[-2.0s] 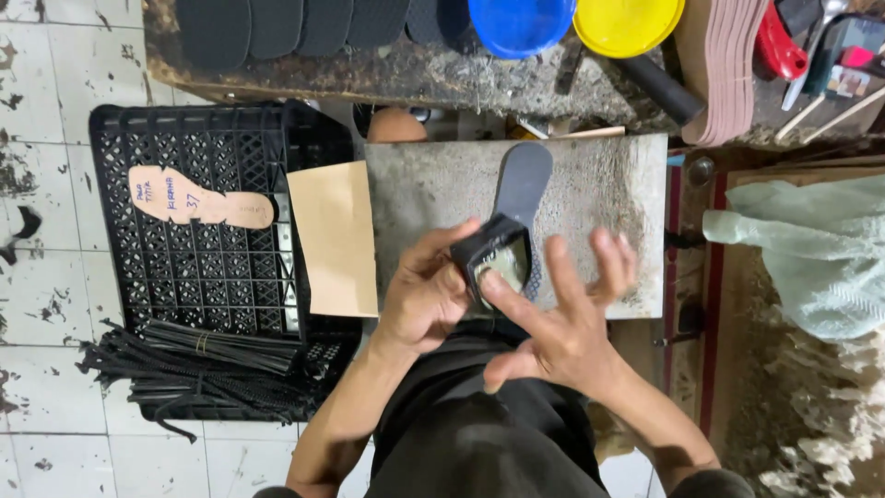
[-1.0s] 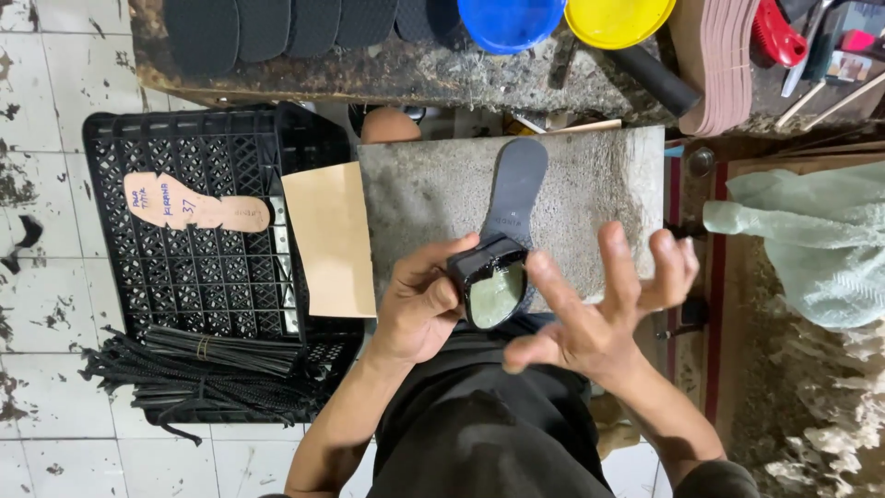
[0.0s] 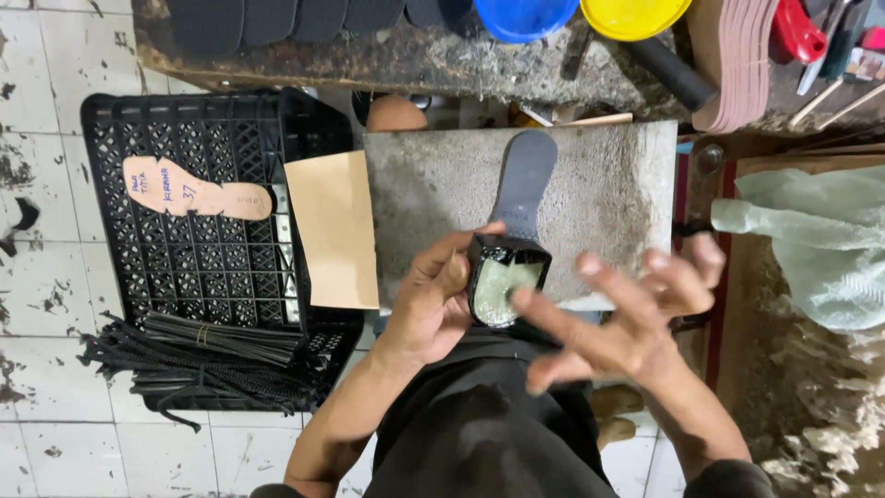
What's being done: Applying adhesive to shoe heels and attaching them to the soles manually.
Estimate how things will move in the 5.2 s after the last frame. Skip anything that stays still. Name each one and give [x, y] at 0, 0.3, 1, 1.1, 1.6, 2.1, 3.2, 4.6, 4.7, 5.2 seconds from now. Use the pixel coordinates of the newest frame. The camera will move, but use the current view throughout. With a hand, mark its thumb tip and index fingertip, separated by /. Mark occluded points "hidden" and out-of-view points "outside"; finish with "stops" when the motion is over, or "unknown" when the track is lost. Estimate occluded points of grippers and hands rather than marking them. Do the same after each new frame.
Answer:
black block heel: [506, 279] [506, 276] [509, 290] [517, 294] [504, 272] [497, 269] [640, 232] [549, 268] [550, 267] [543, 278]
black rubber sole: [519, 212] [519, 212] [519, 212] [519, 212] [519, 212] [519, 212] [538, 224] [524, 325] [526, 324] [533, 328]
left hand: [460, 262]/[493, 233] [456, 263]/[492, 231] [465, 284]/[496, 244] [474, 288]/[501, 248] [460, 260]/[493, 229] [457, 247]/[496, 217] [556, 202]/[542, 178] [502, 273]/[530, 241] [504, 274]/[533, 242] [507, 282]/[543, 254]
right hand: [513, 402]/[504, 302] [506, 395]/[507, 290] [511, 374]/[524, 276] [498, 382]/[511, 281] [493, 395]/[497, 300] [571, 340]/[564, 261] [675, 261]/[698, 158] [537, 307]/[664, 253] [536, 305]/[662, 253] [539, 320]/[648, 283]

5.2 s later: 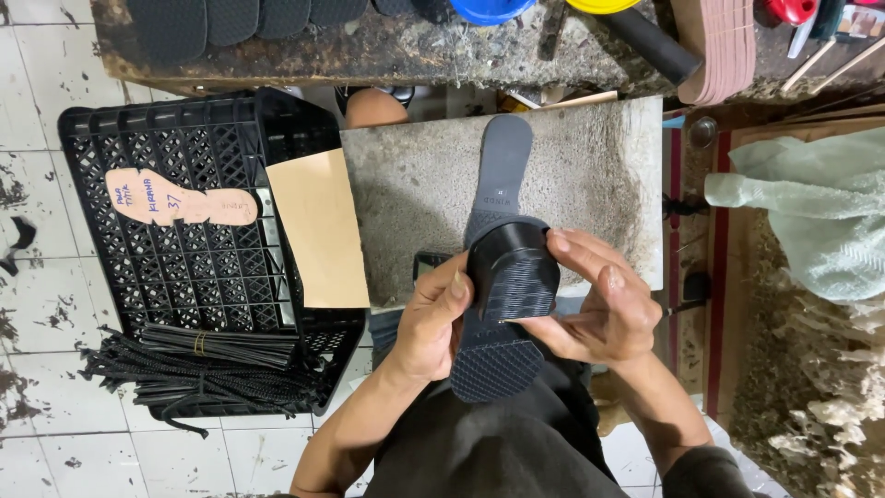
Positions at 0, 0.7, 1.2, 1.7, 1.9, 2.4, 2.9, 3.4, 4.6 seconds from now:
black block heel: [514, 271] [510, 252] [506, 257] [505, 254] [504, 252] [504, 252] [490, 195] [492, 202] [470, 172]
black rubber sole: [496, 326] [496, 307] [495, 319] [498, 317] [498, 316] [498, 317] [493, 273] [493, 273] [463, 245]
left hand: [478, 277]/[514, 246] [470, 255]/[495, 228] [506, 304]/[491, 252] [501, 299]/[490, 253] [501, 297]/[490, 252] [502, 295]/[490, 251] [491, 220]/[476, 200] [494, 237]/[480, 209] [466, 225]/[451, 167]
right hand: [516, 313]/[617, 271] [529, 289]/[584, 173] [522, 297]/[574, 182] [523, 293]/[569, 178] [527, 287]/[568, 173] [527, 286]/[566, 179] [517, 218]/[534, 143] [512, 238]/[546, 140] [495, 222]/[564, 79]

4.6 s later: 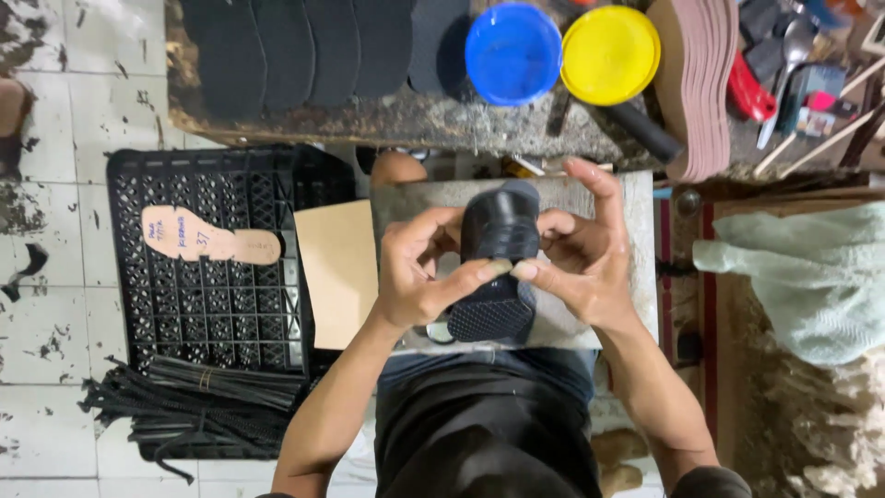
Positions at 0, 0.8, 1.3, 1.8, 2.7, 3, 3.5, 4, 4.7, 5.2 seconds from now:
black block heel: [440, 326] [440, 326] [440, 326] [440, 326] [443, 311] [439, 290] [488, 287] [502, 297] [494, 303] [481, 292]
black rubber sole: [494, 288] outside hidden hidden hidden hidden hidden hidden hidden hidden
left hand: [499, 271]/[487, 223] outside unknown

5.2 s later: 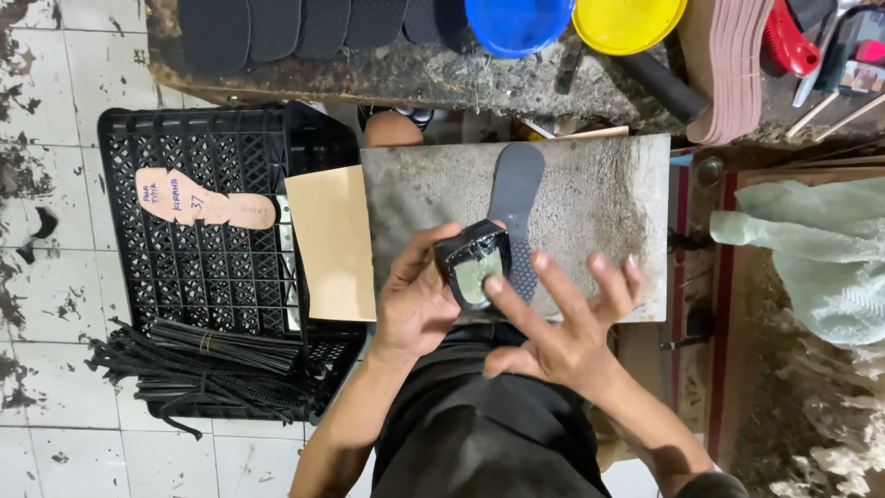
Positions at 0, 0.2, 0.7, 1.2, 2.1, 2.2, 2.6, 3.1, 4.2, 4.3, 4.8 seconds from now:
black block heel: [473, 266] [496, 281] [488, 279] [489, 291] [478, 284] [484, 288] [496, 299] [570, 262] [533, 286] [534, 287] [529, 291]
black rubber sole: [512, 214] [512, 214] [512, 214] [512, 214] [512, 214] [512, 214] [512, 214] [513, 231] [505, 344] stops
left hand: [446, 275]/[458, 237] [457, 277]/[478, 242] [455, 266]/[482, 239] [453, 267]/[482, 244] [443, 271]/[472, 238] [449, 273]/[478, 244] [477, 281]/[506, 232] [537, 217]/[505, 187] [488, 282]/[518, 265] stops
right hand: [490, 367]/[500, 270] [482, 369]/[492, 267] [484, 385]/[483, 299] [505, 385]/[488, 307] [483, 395]/[483, 309] [482, 396]/[477, 310] [549, 307]/[531, 230] [582, 304]/[612, 191] [531, 308]/[635, 266] [534, 308]/[634, 267] [522, 328]/[624, 284]

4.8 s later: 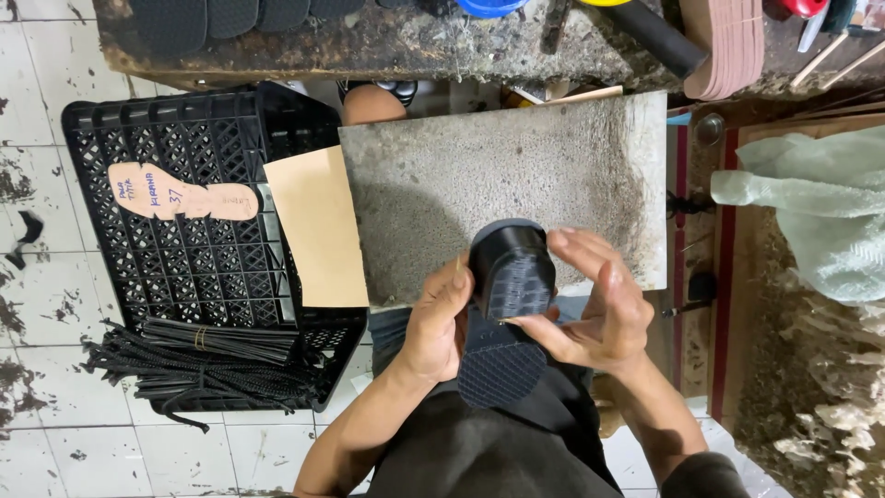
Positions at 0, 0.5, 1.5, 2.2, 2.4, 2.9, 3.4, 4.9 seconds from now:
black block heel: [514, 275] [517, 281] [512, 256] [494, 211] [495, 213] [502, 274] [500, 257] hidden
black rubber sole: [499, 332] [500, 335] [502, 316] [498, 287] [498, 287] [496, 328] [489, 321] outside
left hand: [474, 271]/[506, 248] [480, 284]/[511, 264] [507, 296]/[501, 251] [494, 235]/[486, 215] [494, 241]/[485, 221] [486, 311]/[478, 266] [493, 298]/[481, 253] outside
right hand: [511, 312]/[616, 263] [518, 320]/[604, 276] [529, 287]/[574, 178] [519, 232]/[539, 155] [518, 236]/[545, 153] [533, 306]/[597, 191] [525, 292]/[583, 179] outside

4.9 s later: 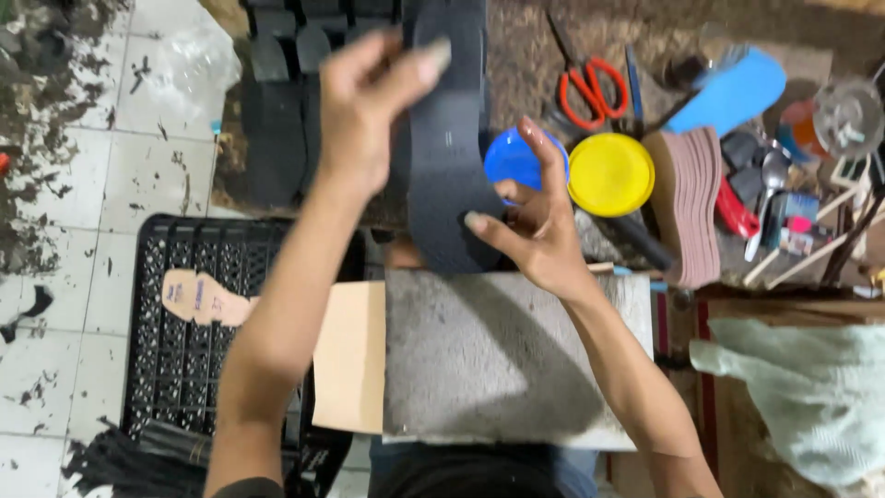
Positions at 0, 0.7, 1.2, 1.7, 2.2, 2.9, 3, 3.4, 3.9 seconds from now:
black rubber sole: [449, 138] outside hidden hidden hidden hidden hidden hidden hidden
round yellow lid: [611, 174] [611, 174] [611, 174] [611, 174] [611, 174] [547, 160] [533, 170] [524, 170] [535, 185]
left hand: [439, 63]/[430, 49] outside outside [488, 330]/[491, 321] [487, 323]/[492, 317] [482, 316]/[487, 310] [481, 317]/[485, 309] [498, 198]/[482, 174] [490, 222]/[475, 194]
right hand: [475, 215]/[524, 125] outside [493, 132]/[501, 47] [532, 331]/[568, 290] [600, 242]/[651, 214] [549, 197]/[559, 179] [525, 207]/[532, 185] [525, 185]/[549, 143] [553, 239]/[583, 192]

